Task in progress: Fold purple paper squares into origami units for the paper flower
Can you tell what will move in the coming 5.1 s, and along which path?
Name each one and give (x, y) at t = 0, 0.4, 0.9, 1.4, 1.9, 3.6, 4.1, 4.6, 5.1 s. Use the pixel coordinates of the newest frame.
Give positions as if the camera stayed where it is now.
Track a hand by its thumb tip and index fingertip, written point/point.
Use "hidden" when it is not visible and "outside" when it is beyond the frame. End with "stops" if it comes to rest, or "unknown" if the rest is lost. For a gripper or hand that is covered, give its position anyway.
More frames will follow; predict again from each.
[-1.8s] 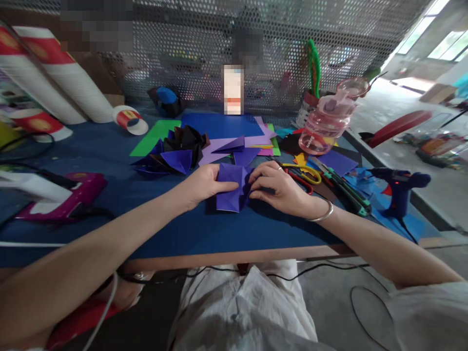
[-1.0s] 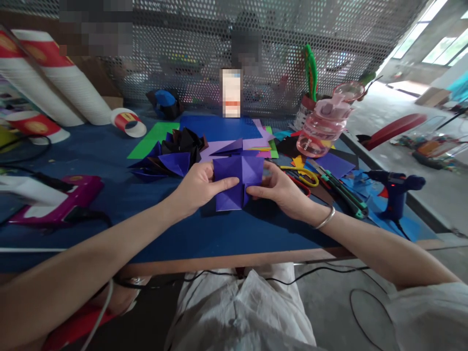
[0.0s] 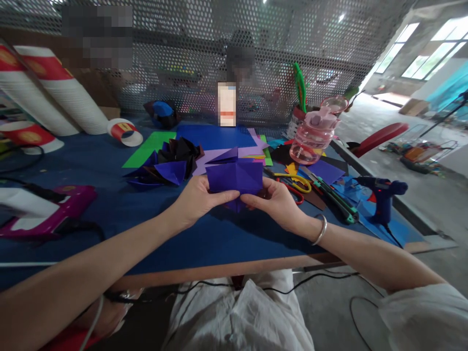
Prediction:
purple origami petal unit: (235, 180) (233, 179) (241, 169) (239, 174) (237, 181) (239, 188) (235, 190) (234, 194) (227, 196)
left hand: (246, 195)/(239, 188) (245, 191)/(234, 191) (221, 171)/(223, 152) (223, 177)/(225, 176) (225, 187)/(225, 185) (229, 187)/(239, 180) (238, 197)/(234, 194) (241, 196)/(240, 186) (245, 196)/(236, 194)
right hand: (236, 202)/(242, 191) (230, 206)/(237, 201) (242, 190)/(249, 192) (242, 191)/(249, 196) (239, 199)/(244, 197) (248, 196)/(238, 192) (240, 202)/(240, 195) (244, 201)/(248, 204) (240, 211)/(234, 208)

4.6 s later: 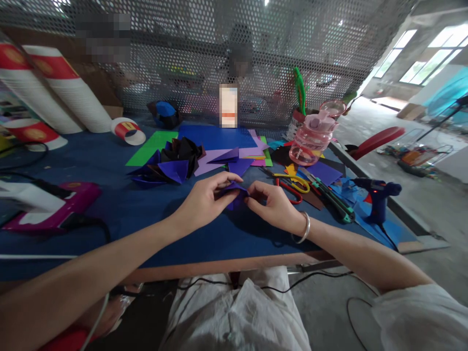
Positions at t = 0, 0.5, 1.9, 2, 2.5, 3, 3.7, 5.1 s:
purple origami petal unit: (235, 193) (228, 194) (235, 196) (235, 197) (240, 190) (239, 192) (243, 186) (246, 188)
left hand: (242, 194)/(241, 185) (246, 195)/(237, 192) (234, 199)/(242, 185) (233, 199)/(242, 185) (241, 191)/(234, 205) (236, 193)/(233, 208) (242, 191)/(234, 206) (241, 195)/(234, 207)
right hand: (245, 200)/(249, 203) (240, 209)/(235, 206) (239, 202)/(244, 200) (239, 202)/(242, 199) (246, 195)/(246, 191) (244, 196)/(246, 194) (245, 189)/(249, 187) (246, 192)/(244, 193)

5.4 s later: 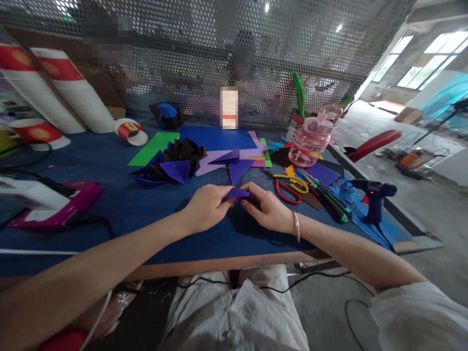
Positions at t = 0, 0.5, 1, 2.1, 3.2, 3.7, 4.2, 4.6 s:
purple origami petal unit: (237, 195) (237, 194) (238, 190) hidden (148, 179) stops
purple paper folded into a triangle: (227, 156) (227, 156) (227, 156) (227, 156) (238, 155) (232, 187) (232, 205) (235, 208)
left hand: (234, 199)/(230, 207) (234, 196)/(232, 206) (236, 189)/(228, 203) (180, 154)/(159, 164) (228, 154)/(230, 156) unknown
right hand: (240, 203)/(239, 202) (244, 201)/(251, 211) (243, 198)/(258, 209) (241, 196)/(246, 209) (255, 184)/(250, 171) (249, 199)/(239, 204) (251, 205)/(244, 211) (256, 203)/(246, 213)

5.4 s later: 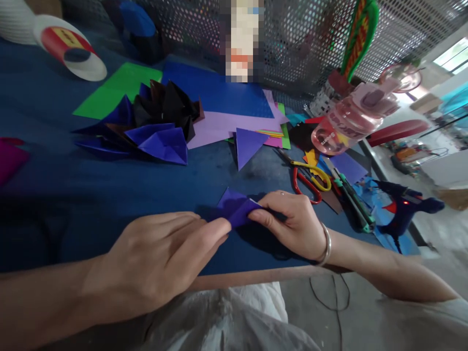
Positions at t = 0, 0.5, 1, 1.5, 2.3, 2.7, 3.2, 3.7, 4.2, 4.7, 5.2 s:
purple paper folded into a triangle: (235, 208) (229, 208) (228, 203) (228, 203) (229, 206) (230, 202) (230, 199) (236, 199) (237, 201) (238, 202) (241, 201)
left hand: (219, 235)/(229, 224) (212, 233)/(222, 221) (202, 232)/(221, 222) (208, 229)/(222, 219) (211, 251)/(227, 241) (229, 247)/(239, 233) (232, 242)/(238, 230) (226, 242)/(238, 231) stops
right hand: (243, 214)/(248, 217) (234, 202)/(247, 208) (233, 196)/(245, 205) (235, 195)/(246, 203) (235, 196)/(247, 204) (235, 196)/(247, 203) (233, 196)/(239, 189) (241, 201)/(249, 179) (254, 204)/(256, 181) (266, 201)/(256, 181) (276, 197)/(258, 187)

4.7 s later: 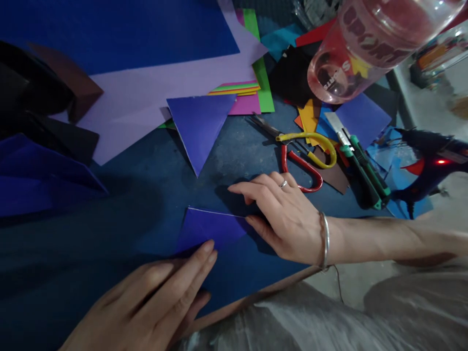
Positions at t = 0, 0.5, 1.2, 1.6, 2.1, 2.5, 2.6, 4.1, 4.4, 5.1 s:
purple paper folded into a triangle: (206, 229) (209, 230) (199, 230) (199, 245) (182, 260) (189, 270) (190, 271) (198, 259) (212, 234) (202, 230)
left hand: (197, 288)/(213, 262) (200, 290)/(214, 260) (204, 282)/(218, 265) (186, 296)/(196, 280) (174, 275)/(170, 283) (169, 285)/(171, 299) (168, 287)/(171, 301) (119, 300)/(168, 292) (14, 286)/(133, 248) (205, 299)/(226, 264)
right hand: (247, 213)/(228, 188) (260, 206)/(232, 197) (194, 214)/(192, 199) (192, 231)/(185, 212) (198, 244)/(210, 222) (201, 245)/(207, 230) (199, 248)/(208, 230) (194, 240)/(217, 194) (208, 222)/(213, 186) (222, 232)/(205, 234)

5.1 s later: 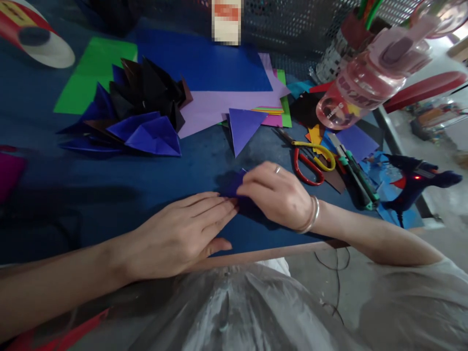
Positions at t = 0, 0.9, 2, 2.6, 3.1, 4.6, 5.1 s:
purple paper folded into a triangle: (235, 187) (241, 189) (247, 191) (251, 191) (245, 190) (246, 190) (249, 191)
left hand: (229, 238)/(247, 215) (210, 234)/(227, 215) (198, 226)/(219, 209) (207, 232)/(225, 217) (244, 236)/(242, 226) (233, 235)/(236, 226) (233, 234)/(237, 230)
right hand: (249, 190)/(236, 191) (274, 217)/(256, 213) (291, 208)/(281, 207) (299, 207)/(281, 204) (256, 199)/(263, 204) (267, 202)/(287, 208) (277, 208)/(302, 206)

